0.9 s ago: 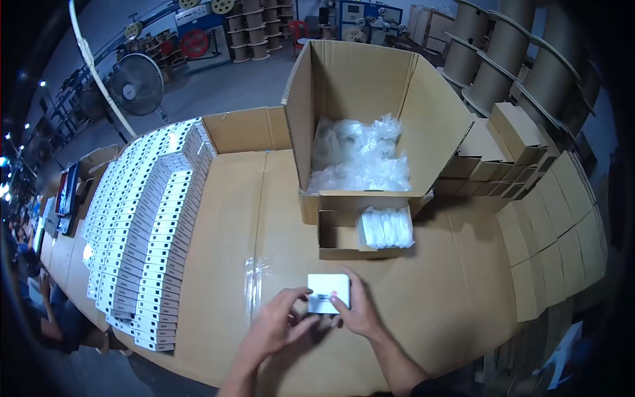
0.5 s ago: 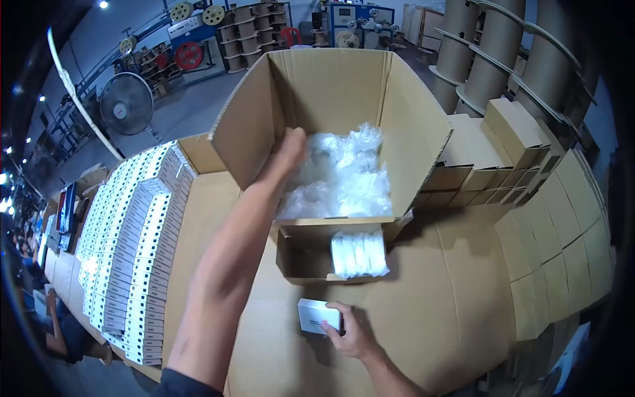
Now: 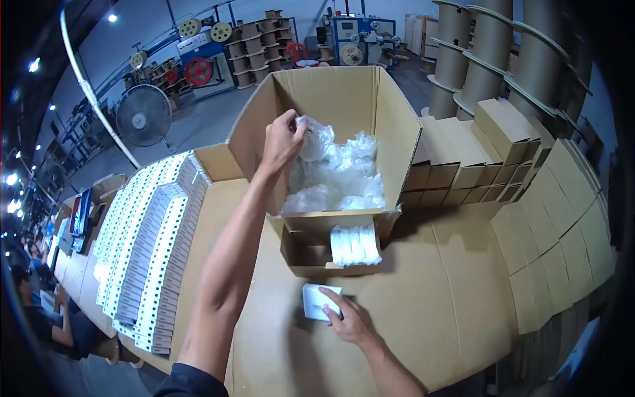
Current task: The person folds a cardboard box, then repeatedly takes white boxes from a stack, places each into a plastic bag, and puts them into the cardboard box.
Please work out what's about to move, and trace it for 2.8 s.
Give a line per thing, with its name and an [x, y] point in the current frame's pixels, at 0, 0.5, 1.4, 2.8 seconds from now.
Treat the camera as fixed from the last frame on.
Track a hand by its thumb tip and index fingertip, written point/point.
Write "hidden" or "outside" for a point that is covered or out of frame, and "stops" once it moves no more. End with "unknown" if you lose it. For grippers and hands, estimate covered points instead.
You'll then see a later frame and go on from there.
small white box with logo: [321, 302] [323, 301] [337, 291] [319, 302]
clear plastic bag: [315, 140] [308, 311] [316, 304] [319, 324]
left hand: [304, 123]/[296, 127] [309, 296]/[301, 287] [308, 304]/[309, 308] [316, 323]/[319, 313]
right hand: [325, 312]/[323, 293] [319, 316]/[321, 310] [334, 302]/[333, 304] [322, 319]/[343, 289]

